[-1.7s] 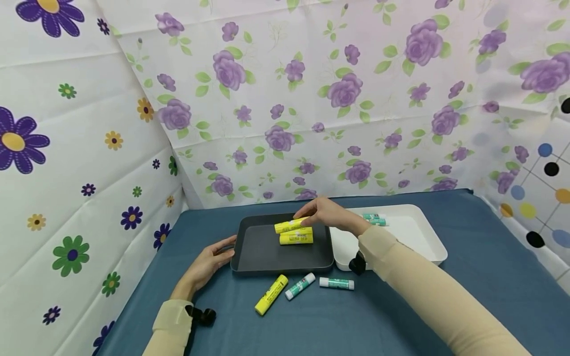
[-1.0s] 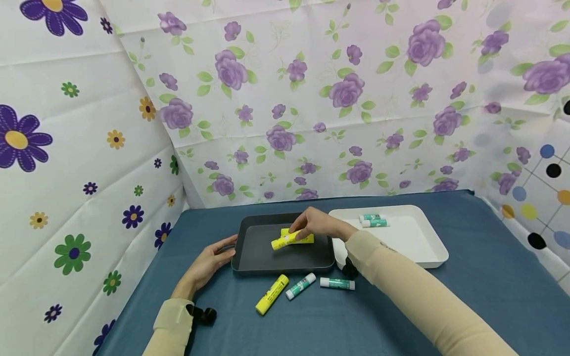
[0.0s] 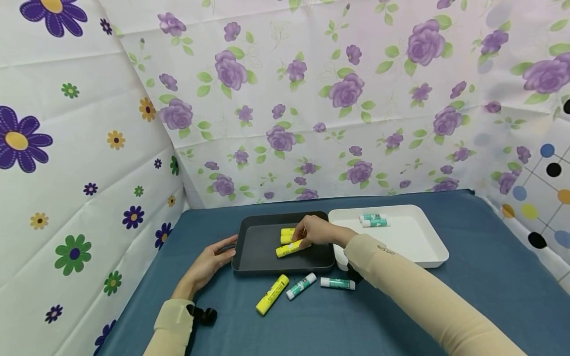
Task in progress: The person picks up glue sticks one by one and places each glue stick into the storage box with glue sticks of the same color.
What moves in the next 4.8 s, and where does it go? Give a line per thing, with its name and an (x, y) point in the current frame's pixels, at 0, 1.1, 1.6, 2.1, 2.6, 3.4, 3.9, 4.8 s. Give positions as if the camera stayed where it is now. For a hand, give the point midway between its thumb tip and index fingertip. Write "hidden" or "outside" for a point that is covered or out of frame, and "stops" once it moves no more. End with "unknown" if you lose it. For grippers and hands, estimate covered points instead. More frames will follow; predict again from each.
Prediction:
right hand: (292, 243) (296, 243) (300, 241) (307, 235) (318, 237) (338, 255) (343, 265) (339, 279)

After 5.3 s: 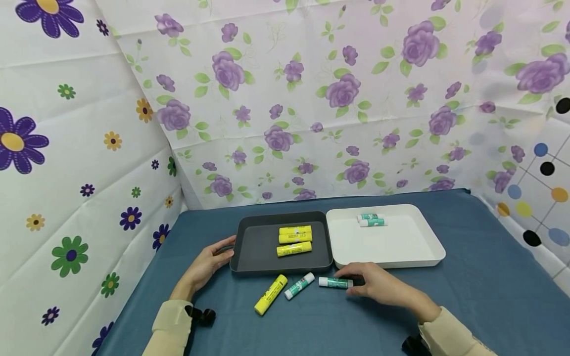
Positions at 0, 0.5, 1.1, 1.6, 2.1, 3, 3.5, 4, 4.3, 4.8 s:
green and white glue stick: (336, 283) (336, 284) (346, 288) (347, 289) (349, 279) (358, 260) (363, 253) (374, 241) (377, 231) (377, 221)
right hand: (334, 280) (336, 281) (344, 284) (342, 287) (343, 276) (353, 257) (358, 251) (370, 239) (374, 229) (374, 220)

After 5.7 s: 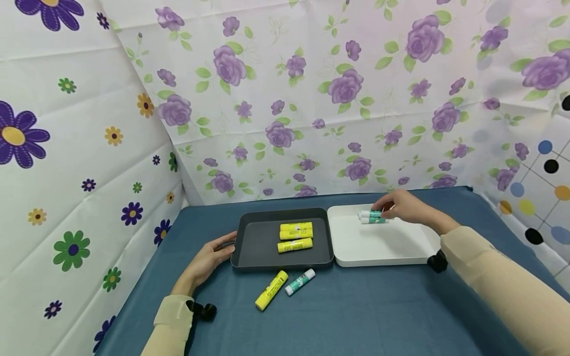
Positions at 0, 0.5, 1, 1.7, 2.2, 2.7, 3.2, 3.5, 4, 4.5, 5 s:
right hand: (370, 212) (365, 215) (366, 217) (366, 222) (367, 222) (369, 219) (364, 215) (356, 217) (336, 229) (319, 250) (309, 270)

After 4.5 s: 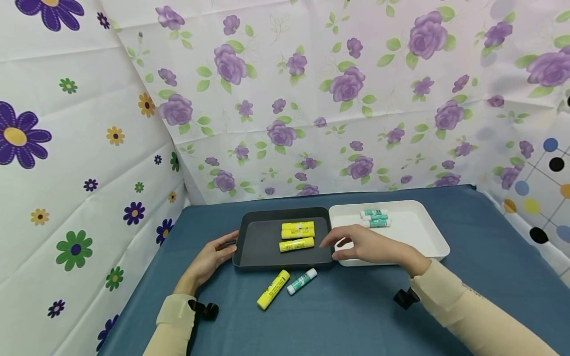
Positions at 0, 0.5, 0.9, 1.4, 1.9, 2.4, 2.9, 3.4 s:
right hand: (321, 250) (310, 269) (310, 278) (307, 274) (302, 279) (299, 284) (301, 287) (303, 289)

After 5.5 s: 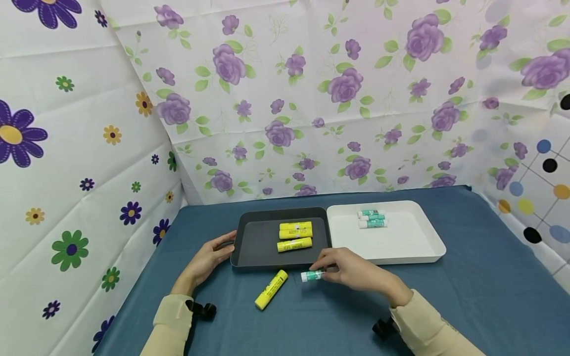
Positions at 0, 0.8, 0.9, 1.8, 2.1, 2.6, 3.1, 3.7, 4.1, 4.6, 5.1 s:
green and white glue stick: (316, 275) (335, 251) (338, 248) (366, 221) (367, 216) (366, 217) (362, 222) (362, 227) (363, 229) stops
right hand: (311, 272) (330, 248) (333, 246) (361, 220) (363, 214) (361, 215) (356, 220) (357, 225) (358, 226) (361, 227) (363, 225)

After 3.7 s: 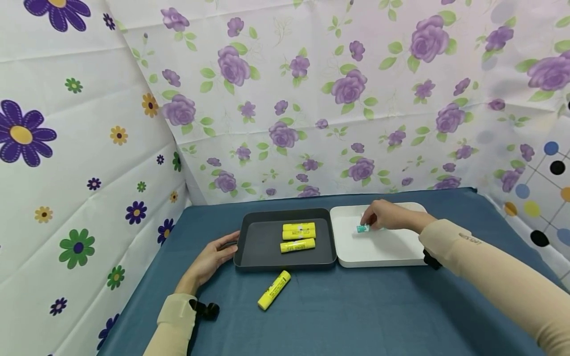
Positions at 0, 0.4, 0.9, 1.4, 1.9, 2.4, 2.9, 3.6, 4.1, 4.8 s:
right hand: (361, 227) (361, 227) (364, 228) (366, 226) (363, 222) (354, 219) (340, 225) (319, 245) (306, 258) (292, 277)

